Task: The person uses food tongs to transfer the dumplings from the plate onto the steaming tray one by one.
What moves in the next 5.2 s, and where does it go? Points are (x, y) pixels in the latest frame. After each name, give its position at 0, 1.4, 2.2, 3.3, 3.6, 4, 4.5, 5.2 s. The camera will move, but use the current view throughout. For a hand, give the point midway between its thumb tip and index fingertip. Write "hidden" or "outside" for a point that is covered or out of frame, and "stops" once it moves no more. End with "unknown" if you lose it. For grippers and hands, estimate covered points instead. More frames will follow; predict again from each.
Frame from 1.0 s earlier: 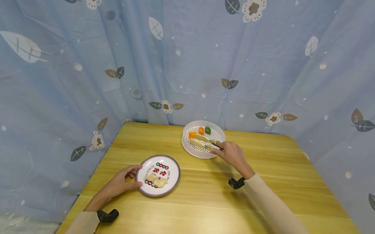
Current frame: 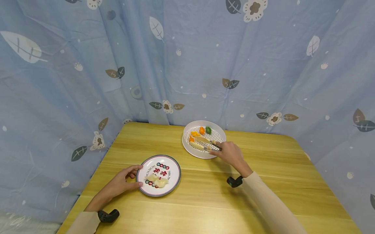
cream-tipped food tongs: (207, 146) (203, 160) (191, 178) (185, 183) (185, 179) (191, 172) (200, 161) (214, 151)
white dumpling: (161, 183) (161, 183) (161, 183) (161, 183) (162, 179) (167, 169) (178, 155) (194, 142)
right hand: (210, 148) (208, 163) (196, 182) (189, 185) (192, 182) (197, 175) (206, 166) (219, 157)

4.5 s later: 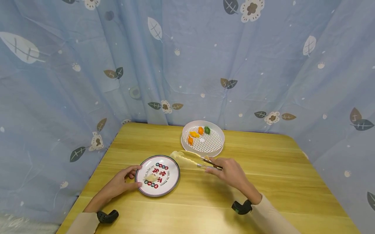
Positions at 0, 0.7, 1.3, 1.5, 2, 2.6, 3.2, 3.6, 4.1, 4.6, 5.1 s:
cream-tipped food tongs: (199, 161) (212, 151) (218, 148) (218, 146) (213, 144) (214, 145) (209, 147) (198, 154) (187, 164) (180, 173) (175, 178)
white dumpling: (177, 155) (193, 142) (203, 140) (203, 138) (199, 139) stops
right hand: (205, 165) (218, 156) (224, 153) (223, 151) (219, 148) (219, 148) (215, 151) (203, 161) (191, 170) (184, 176) (179, 180)

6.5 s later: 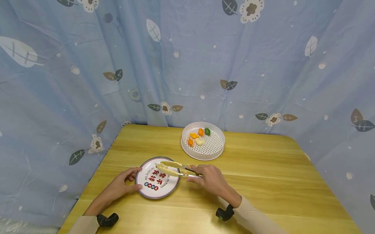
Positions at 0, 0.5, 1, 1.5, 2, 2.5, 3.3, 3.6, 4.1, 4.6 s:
cream-tipped food tongs: (181, 170) (193, 160) (208, 151) (218, 146) (219, 144) (218, 144) (219, 143) (216, 145) (203, 156) (189, 169)
white dumpling: (161, 166) (174, 153) (190, 142) (204, 137) (207, 137) stops
right hand: (186, 174) (199, 164) (211, 155) (223, 151) (225, 153) (223, 152) (223, 150) (220, 150) (207, 160) (193, 173)

